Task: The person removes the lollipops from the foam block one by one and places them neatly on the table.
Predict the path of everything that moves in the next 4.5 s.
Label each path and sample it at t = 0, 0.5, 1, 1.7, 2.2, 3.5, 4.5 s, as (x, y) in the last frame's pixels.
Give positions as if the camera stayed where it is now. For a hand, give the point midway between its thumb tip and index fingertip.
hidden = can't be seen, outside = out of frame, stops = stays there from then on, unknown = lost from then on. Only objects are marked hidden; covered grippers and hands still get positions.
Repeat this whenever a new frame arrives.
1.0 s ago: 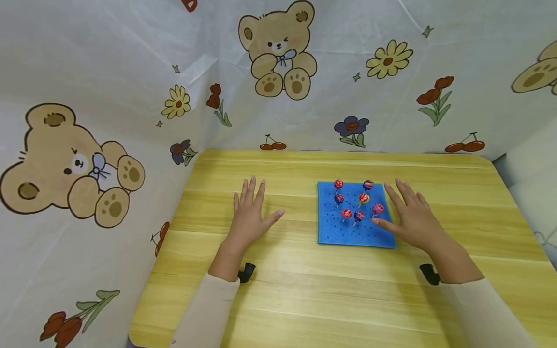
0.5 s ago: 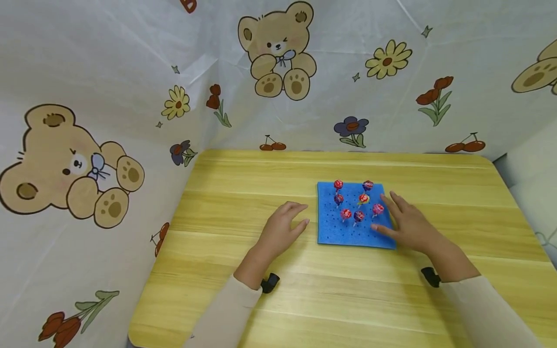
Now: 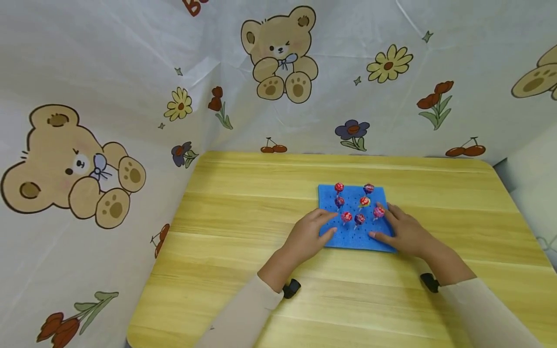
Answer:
pink lollipop: (347, 217) (347, 217) (349, 218) (348, 219) (347, 219) (333, 213) (314, 217)
left hand: (341, 223) (350, 221) (355, 221) (355, 220) (354, 219) (341, 214) (322, 214)

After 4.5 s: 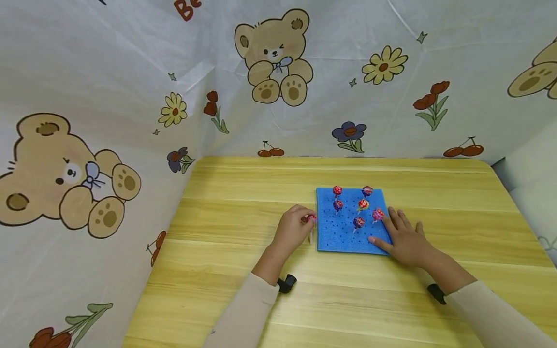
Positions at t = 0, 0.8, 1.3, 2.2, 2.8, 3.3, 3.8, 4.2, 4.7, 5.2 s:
left hand: (320, 217) (319, 225) (318, 223) (319, 214) (341, 220) (360, 223) (367, 225) (367, 225) (367, 223) (360, 217)

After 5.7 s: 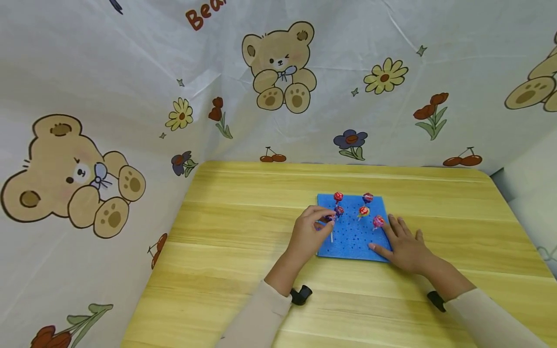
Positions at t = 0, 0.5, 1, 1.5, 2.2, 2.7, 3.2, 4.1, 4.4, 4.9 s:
purple lollipop: (332, 218) (309, 221) (302, 229) stops
left hand: (340, 218) (316, 219) (309, 228) (310, 230) (308, 228) (306, 217) (314, 212) (339, 211) (345, 211) (346, 212)

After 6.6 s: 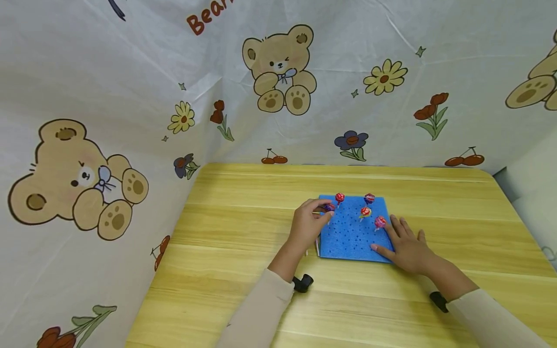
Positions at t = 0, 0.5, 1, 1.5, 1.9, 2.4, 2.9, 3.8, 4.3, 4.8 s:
purple lollipop: (329, 208) (313, 206) (299, 212) (296, 223) (295, 230) stops
left hand: (338, 208) (321, 206) (308, 211) (303, 222) (301, 230) (303, 232) (302, 229) (308, 216) (323, 218) (343, 222)

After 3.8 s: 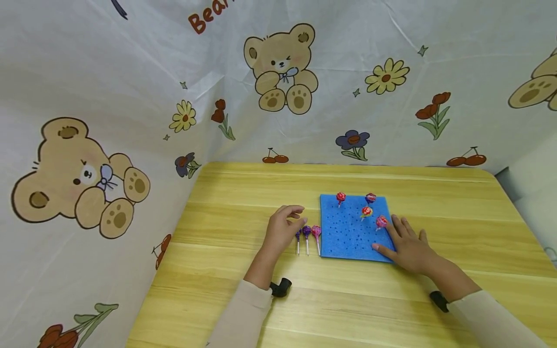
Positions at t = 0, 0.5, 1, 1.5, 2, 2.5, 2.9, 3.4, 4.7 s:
left hand: (309, 215) (324, 217) (344, 221) (360, 226) (378, 226) (385, 222) (388, 222) stops

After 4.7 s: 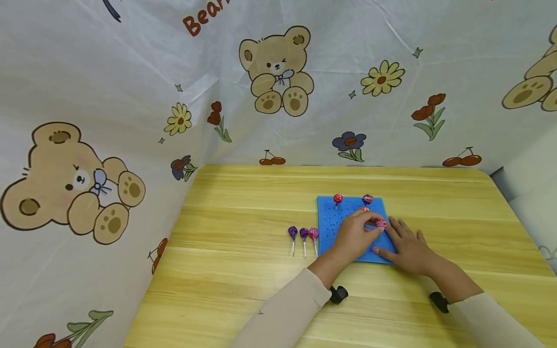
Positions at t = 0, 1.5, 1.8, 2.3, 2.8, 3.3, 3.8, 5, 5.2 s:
pink lollipop: (380, 224) (341, 213) (322, 212) (297, 213) (280, 222) (281, 229) stops
left hand: (388, 224) (351, 212) (333, 210) (305, 212) (288, 221) (287, 229) (290, 231) (291, 214) (294, 213)

